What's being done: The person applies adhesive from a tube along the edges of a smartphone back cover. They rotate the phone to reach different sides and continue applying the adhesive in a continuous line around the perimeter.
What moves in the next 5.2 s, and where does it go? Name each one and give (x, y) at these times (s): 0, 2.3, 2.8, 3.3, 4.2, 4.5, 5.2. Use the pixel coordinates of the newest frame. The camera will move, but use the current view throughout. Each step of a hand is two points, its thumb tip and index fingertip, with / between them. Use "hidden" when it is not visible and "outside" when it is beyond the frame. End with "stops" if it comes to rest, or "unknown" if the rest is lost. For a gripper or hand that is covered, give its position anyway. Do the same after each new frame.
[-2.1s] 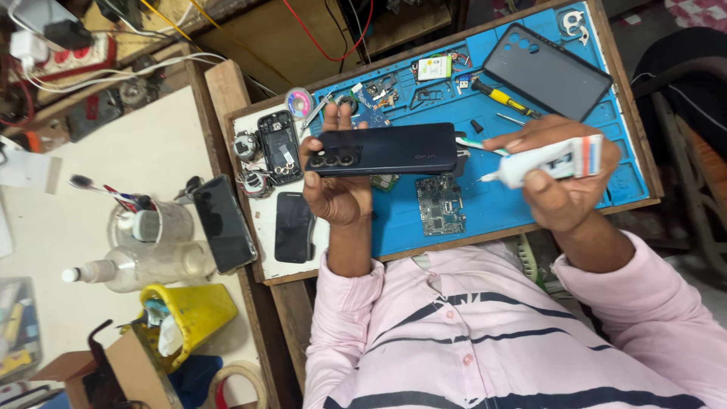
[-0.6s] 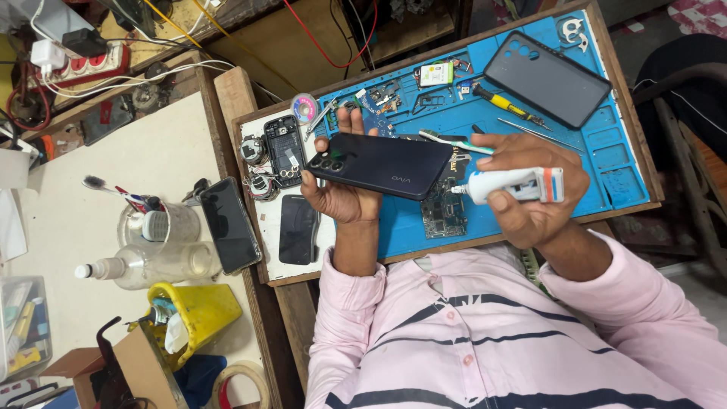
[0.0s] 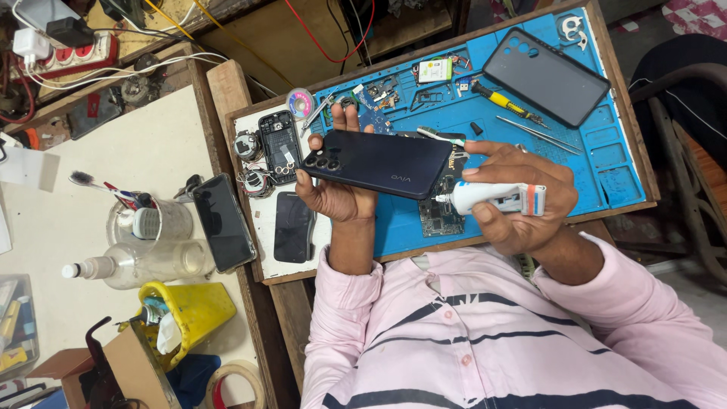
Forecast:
dark blue Vivo smartphone: hidden (353, 91) (321, 83) (317, 112) (345, 131) (344, 126) (345, 123)
white adhesive tube: (495, 199) (457, 101) stops
right hand: (475, 201)/(472, 170) outside unknown

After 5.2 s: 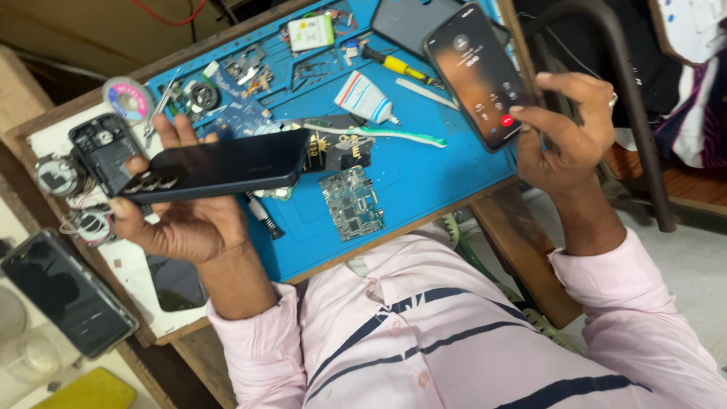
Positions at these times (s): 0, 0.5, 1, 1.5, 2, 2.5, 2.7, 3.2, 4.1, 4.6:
dark blue Vivo smartphone: (216, 168) (236, 170) (252, 174) (255, 188) (259, 184) (260, 186) (261, 189) stops
white adhesive tube: (366, 99) (368, 93) (409, 79) (435, 163) (418, 147) (408, 191) (408, 199) (410, 202) (407, 211) (407, 214)
left hand: (113, 210)/(142, 170) (126, 209)/(149, 168) (149, 201)/(171, 162) (160, 219)/(177, 183) (164, 216)/(178, 179) (161, 221)/(173, 182) (162, 226)/(172, 184) (159, 232)/(172, 190) (162, 231)/(173, 190) (162, 230)/(177, 192)
right hand: (528, 115)/(515, 111) (365, 121)/(367, 84) (404, 119)/(414, 75) (441, 208)/(428, 167) (429, 176)/(422, 160) (416, 242)/(386, 183) (411, 254)/(382, 195) (399, 259)/(379, 202) (387, 270)/(376, 214) (383, 271)/(377, 219)

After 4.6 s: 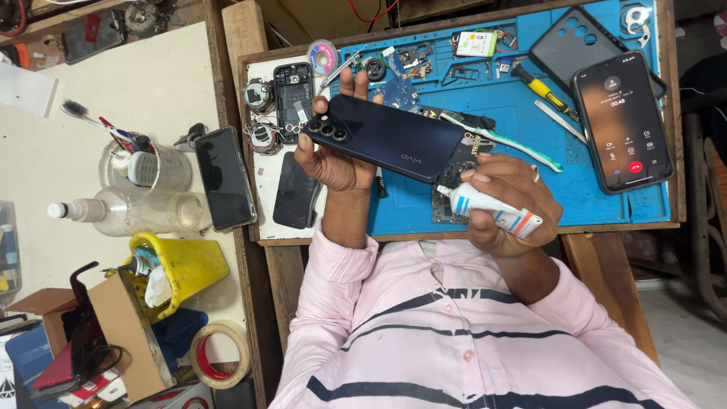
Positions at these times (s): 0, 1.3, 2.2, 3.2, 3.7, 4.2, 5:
right hand: (469, 214)/(477, 176) (477, 211)/(479, 174) (475, 210)/(477, 173) (481, 207)/(482, 172) (481, 208)/(480, 173) (487, 211)/(484, 176) (480, 215)/(478, 179)

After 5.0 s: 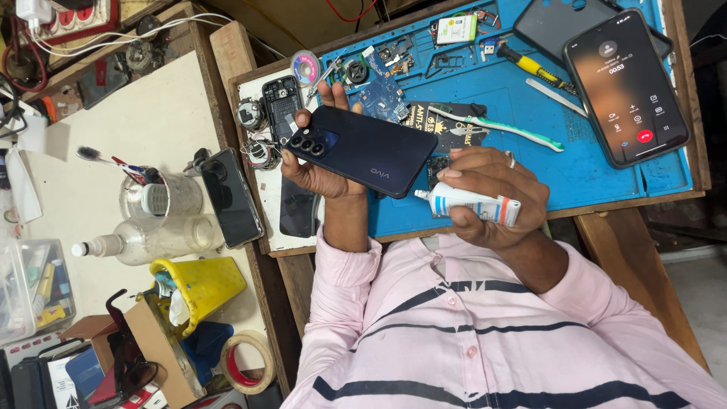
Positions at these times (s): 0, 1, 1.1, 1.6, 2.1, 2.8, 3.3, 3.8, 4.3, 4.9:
white adhesive tube: (471, 206) (471, 201) (474, 196) (472, 196) (476, 188) (483, 182) (486, 176) (550, 118) (492, 166) (482, 176)
right hand: (452, 213)/(450, 173) (452, 205)/(450, 168) (454, 201)/(453, 164) (453, 199)/(453, 165) (457, 190)/(459, 156) (462, 180)/(466, 149) (472, 169)/(473, 142) (542, 129)/(523, 99) (470, 173)/(461, 138) (458, 179)/(456, 140)

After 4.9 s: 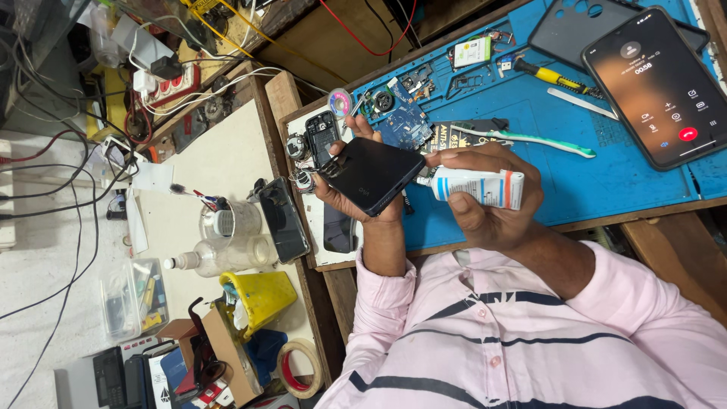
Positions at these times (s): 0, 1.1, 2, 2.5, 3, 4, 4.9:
dark blue Vivo smartphone: (371, 175) (373, 175) (357, 184) (349, 170) (328, 165) (383, 170) (392, 173)
white adhesive tube: (475, 187) (485, 178) (539, 114) (656, 96) outside outside (513, 120)
left hand: (317, 176)/(332, 153) (320, 177)/(336, 154) (310, 182)/(328, 161) (295, 188)/(316, 161) (262, 186)/(280, 157) (321, 174)/(347, 153) (329, 180)/(350, 158)
right hand: (450, 191)/(449, 156) (460, 177)/(457, 146) (548, 119)/(515, 100) (654, 98)/(648, 56) outside outside (473, 135)/(506, 87)

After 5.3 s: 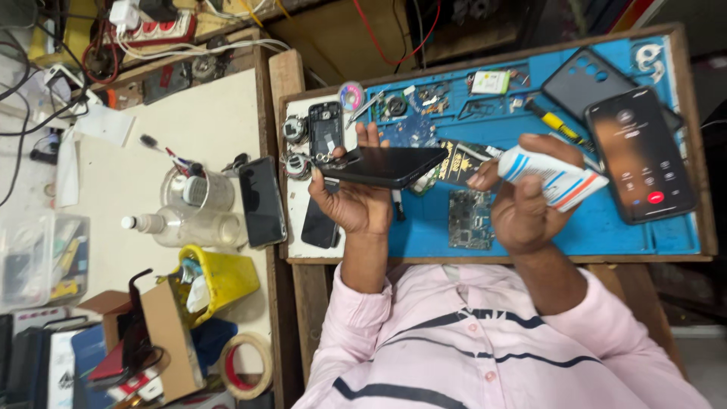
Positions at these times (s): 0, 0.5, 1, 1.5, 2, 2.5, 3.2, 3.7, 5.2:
dark blue Vivo smartphone: (384, 166) (379, 168) (399, 178) (397, 184) (399, 166) (423, 166) (464, 180) (443, 155) (462, 168)
white adhesive tube: (549, 177) (603, 168) (581, 143) (528, 142) (538, 153) (526, 156) (507, 166) (500, 154) (491, 126)
left hand: (313, 172)/(338, 151) (312, 188)/(315, 153) (340, 184)/(342, 149) (417, 214)/(392, 148) (440, 196)/(375, 136) (447, 205)/(374, 95) (468, 187)/(426, 78) (410, 168)/(382, 96) (453, 171)/(443, 119)
right hand: (534, 179)/(531, 141) (581, 167)/(597, 116) (548, 152)/(573, 98) (518, 142)/(516, 102) (500, 164)/(536, 121) (488, 234)/(525, 125) (475, 232)/(497, 138) (451, 204)/(490, 117) (460, 192)/(473, 103)

